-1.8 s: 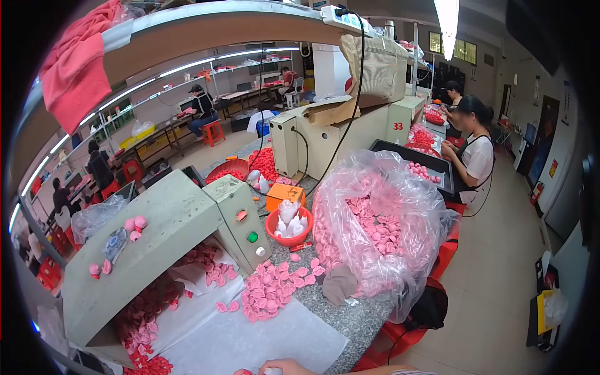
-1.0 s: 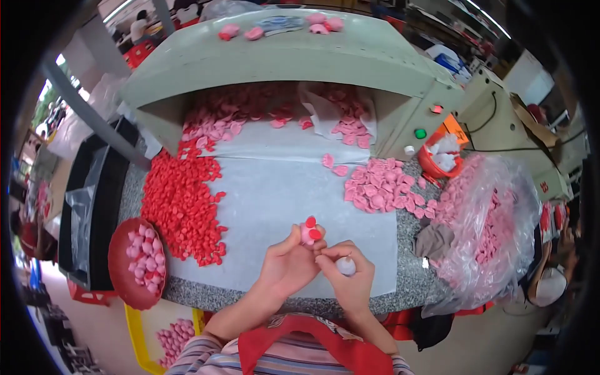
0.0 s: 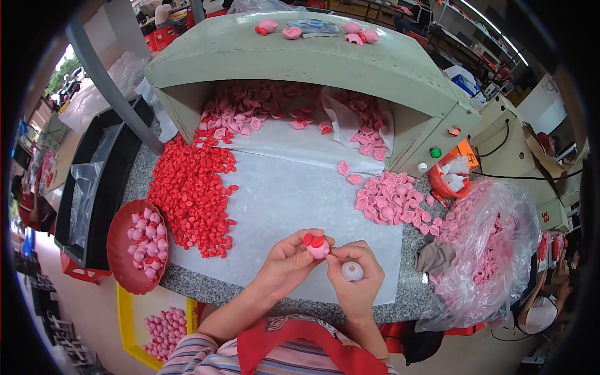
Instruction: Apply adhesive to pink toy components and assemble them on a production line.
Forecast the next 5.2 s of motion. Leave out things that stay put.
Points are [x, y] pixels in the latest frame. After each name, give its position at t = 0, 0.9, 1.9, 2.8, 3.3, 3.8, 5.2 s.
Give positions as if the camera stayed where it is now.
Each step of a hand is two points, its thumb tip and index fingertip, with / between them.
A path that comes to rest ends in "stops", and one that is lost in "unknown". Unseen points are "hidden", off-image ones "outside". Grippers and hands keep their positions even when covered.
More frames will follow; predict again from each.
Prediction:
pink toy figure with red feet: [318, 247] [316, 260] [309, 265] [316, 274] [315, 271] [317, 270] [321, 267]
left hand: [308, 254]/[319, 231] [312, 270]/[321, 246] [314, 283]/[314, 257] [311, 275]/[328, 258] [313, 275]/[328, 258] [312, 272]/[327, 255] [321, 278]/[326, 247]
right hand: [330, 256]/[336, 254] [325, 270]/[334, 266] [319, 273]/[321, 267] [318, 278]/[319, 249] [319, 275]/[317, 247] [320, 272]/[319, 246] [334, 277]/[339, 261]

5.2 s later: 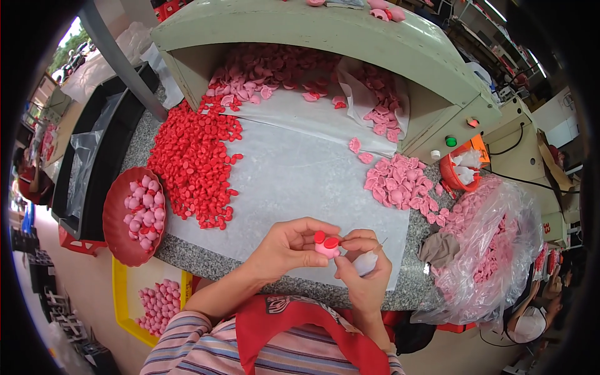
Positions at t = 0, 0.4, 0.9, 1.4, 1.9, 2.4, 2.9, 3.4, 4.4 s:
pink toy figure with red feet: [327, 246] [324, 247] [335, 244] [343, 245] [345, 246] [345, 242] [347, 250] [343, 248] [341, 249]
small white glue bottle with needle tip: [365, 262] [362, 264] [362, 257] [366, 254] [364, 251] [366, 249] [379, 257] [372, 264] [366, 268]
left hand: [326, 258]/[334, 225] [324, 266]/[331, 237] [336, 257]/[335, 234] [334, 255]/[341, 243] [340, 254]/[346, 243] [346, 254]/[347, 231] [339, 265]/[346, 244] [330, 256]/[344, 245] [329, 258]/[340, 247]
right hand: [339, 258]/[346, 242] [333, 258]/[342, 252] [340, 252]/[345, 234] [344, 254]/[346, 234] [345, 252]/[343, 234] [358, 246]/[351, 225] [359, 258]/[358, 238] [343, 261]/[351, 240] [339, 260]/[351, 245]

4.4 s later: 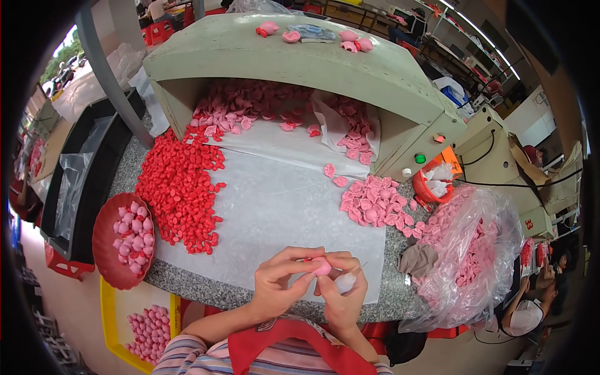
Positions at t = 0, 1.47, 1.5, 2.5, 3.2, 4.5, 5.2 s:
pink toy figure with red feet: [321, 266] [317, 272] [316, 273] [327, 260] [328, 264] [320, 258] [294, 245]
small white glue bottle with needle tip: [345, 281] [343, 277] [344, 277] [353, 276] [352, 279] [348, 268] [332, 258]
left hand: [310, 275]/[320, 263] [307, 272]/[311, 263] [307, 272]/[311, 263] [317, 272]/[321, 257] [316, 270]/[320, 263] [309, 266]/[312, 257] [277, 236]/[297, 239]
right hand: [319, 277]/[329, 262] [321, 282]/[316, 260] [321, 282]/[316, 260] [324, 270]/[330, 251] [322, 270]/[333, 257] [322, 264]/[326, 251] [309, 255]/[309, 238]

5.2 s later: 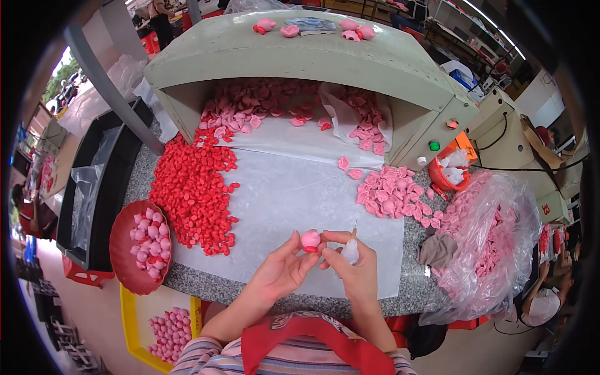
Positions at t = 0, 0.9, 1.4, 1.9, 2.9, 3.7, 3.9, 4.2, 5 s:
pink toy figure with red feet: [310, 241] [232, 229] [263, 242] [280, 255] [284, 254] [285, 253] stops
small white glue bottle with needle tip: [350, 252] [330, 256] [301, 259] [309, 250] [312, 253] [313, 255] [315, 256] [316, 251] [315, 250]
left hand: [293, 232]/[314, 234] [222, 228]/[229, 219] [245, 240]/[261, 232] [283, 265]/[269, 248] [280, 268]/[277, 258] [275, 261]/[278, 253] [277, 259]/[279, 250] [283, 263]/[280, 248] [291, 265]/[291, 252]
right hand: [326, 250]/[326, 233] [303, 261]/[301, 240] [278, 259]/[278, 238] [290, 257]/[288, 239] [292, 261]/[290, 241] [293, 259]/[292, 242] [294, 258]/[294, 243] [301, 254]/[296, 238] [295, 257]/[294, 238]

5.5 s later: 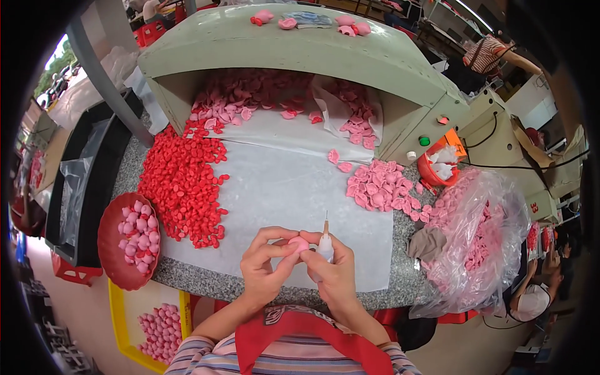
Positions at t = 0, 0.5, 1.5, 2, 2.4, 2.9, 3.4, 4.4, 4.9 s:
pink toy figure with red feet: [298, 247] [305, 248] [320, 273] [310, 266] [306, 267] [303, 270] [300, 272] [319, 297] [327, 308]
small white glue bottle with needle tip: [324, 248] [409, 241] [389, 257] [341, 277] [340, 278] [364, 236] [354, 232] stops
gray-brown wiping cloth: [428, 241] [428, 241] [428, 241] [428, 241] [428, 241] [428, 241] [428, 241] [317, 306] [393, 273]
left hand: [296, 255]/[295, 247] [294, 240]/[301, 233] [315, 264]/[333, 261] [311, 272]/[320, 259] [310, 274]/[316, 264] [301, 267]/[307, 261] [294, 265]/[299, 263] [312, 299]/[335, 298] [326, 305]/[340, 305]
right hand: [303, 250]/[301, 233] [403, 235]/[412, 230] [372, 254]/[374, 248] [320, 275]/[325, 269] [319, 274]/[325, 268] [353, 237]/[360, 226] [364, 247]/[376, 229] [336, 310]/[331, 299] [401, 282]/[403, 270]

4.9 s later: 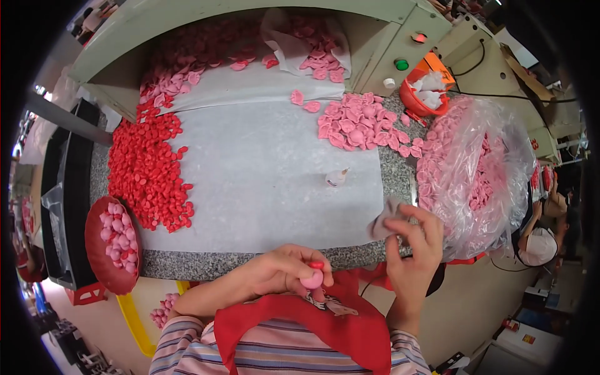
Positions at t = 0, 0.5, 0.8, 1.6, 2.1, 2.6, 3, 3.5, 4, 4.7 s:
pink toy figure with red feet: [312, 276] [298, 253] [293, 251] [292, 236] [290, 238] [297, 238] [297, 245] [297, 234] [295, 230] [290, 235]
gray-brown wiping cloth: [389, 222] [392, 188] stops
left hand: [309, 273]/[327, 269] [293, 251]/[313, 241] [292, 252]/[305, 242] [285, 231]/[298, 222] [284, 235]/[296, 225] [292, 232]/[312, 223] [288, 237]/[303, 226] [283, 233]/[302, 221] [279, 223]/[298, 215] [280, 229]/[289, 216]
right hand: [397, 236]/[396, 221] [315, 259]/[312, 250] [310, 256]/[307, 250] [418, 166]/[419, 161] [415, 164]/[416, 156] [315, 254]/[314, 238] [306, 242]/[302, 231] [298, 245]/[294, 237] [311, 226]/[308, 217] [294, 235]/[289, 229]

